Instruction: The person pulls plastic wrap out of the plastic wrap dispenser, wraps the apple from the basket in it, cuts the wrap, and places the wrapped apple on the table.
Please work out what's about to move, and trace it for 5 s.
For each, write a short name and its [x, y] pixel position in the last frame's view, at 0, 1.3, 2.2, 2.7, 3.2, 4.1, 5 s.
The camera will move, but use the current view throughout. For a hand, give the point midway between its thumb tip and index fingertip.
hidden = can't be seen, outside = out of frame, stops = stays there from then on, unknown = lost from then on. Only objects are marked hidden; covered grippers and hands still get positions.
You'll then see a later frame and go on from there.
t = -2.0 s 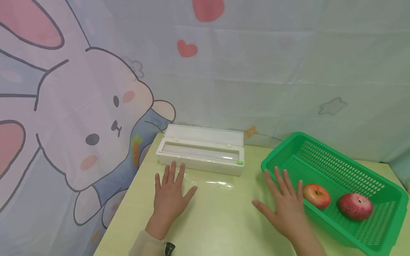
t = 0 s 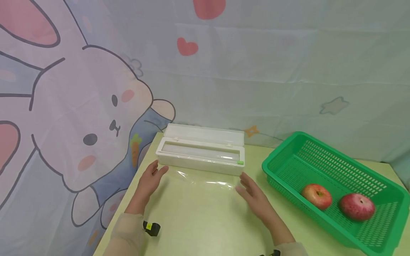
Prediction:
clear plastic wrap: [200, 176] [199, 175] [197, 174] [197, 166] [198, 163] [198, 156] [196, 144]
right hand: [242, 175] [240, 170] [237, 169] [236, 163] [237, 159] [239, 149] [243, 135]

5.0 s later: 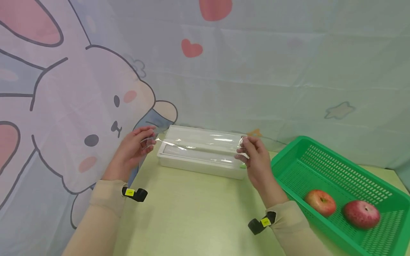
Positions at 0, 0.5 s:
left hand: [164, 129] [158, 122]

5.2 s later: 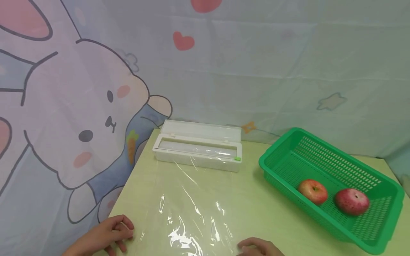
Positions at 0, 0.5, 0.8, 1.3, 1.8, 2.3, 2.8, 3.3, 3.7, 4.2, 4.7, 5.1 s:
clear plastic wrap: [189, 208] [195, 214] stops
red-yellow apple: [313, 192] [313, 192] [313, 192] [313, 192] [313, 192] [313, 192] [313, 192] [313, 192] [312, 191] [311, 190] [317, 172] [303, 160]
left hand: [144, 223] [164, 202] [169, 189] [171, 177] [182, 175] [191, 179] [198, 183] [199, 186] [197, 186] [195, 186] [197, 186] [201, 184]
right hand: [244, 237] [251, 214] [258, 198] [278, 176] [295, 169] [312, 171] [309, 179] [310, 184] [310, 185] [309, 184] [313, 169] [301, 157]

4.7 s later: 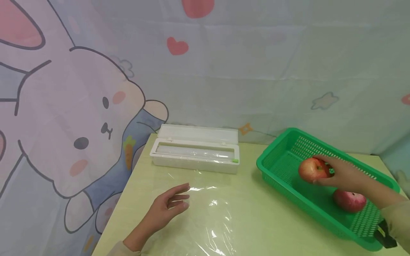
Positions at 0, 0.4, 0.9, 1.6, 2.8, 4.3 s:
red-yellow apple: [313, 171] [299, 160] [259, 173] [222, 192] [217, 197] [199, 200]
left hand: [195, 189] [199, 187] [204, 186] [212, 186] [217, 191] [201, 194]
right hand: [310, 168] [297, 157] [262, 168] [227, 185] [222, 188] [208, 193]

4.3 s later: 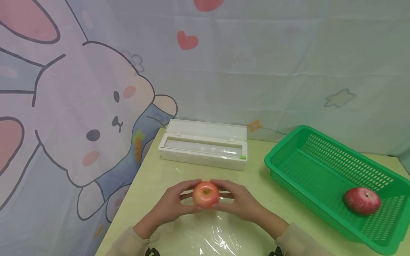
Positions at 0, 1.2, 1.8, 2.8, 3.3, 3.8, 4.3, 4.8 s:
red-yellow apple: [206, 195] [192, 204] stops
left hand: [208, 189] [197, 198] [196, 198] [180, 206] [175, 218] [170, 224] [171, 226] [169, 230]
right hand: [215, 189] [201, 198] [201, 198] [223, 208] [233, 226] [236, 238] [237, 244] [235, 248]

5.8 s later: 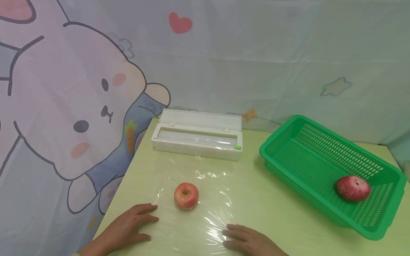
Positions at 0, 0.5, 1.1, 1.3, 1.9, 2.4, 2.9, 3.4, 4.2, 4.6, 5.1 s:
clear plastic wrap: [191, 205] [191, 202] [191, 196] [192, 193] [191, 187] stops
left hand: [165, 221] [165, 216] [162, 212] [163, 207] [164, 192] [166, 183] [167, 180] [168, 179] [163, 175] [164, 177] [158, 176]
right hand: [230, 242] [230, 237] [231, 225] [232, 219] [230, 202] [227, 189] [228, 183] [230, 182] [233, 182] [232, 187] [233, 186]

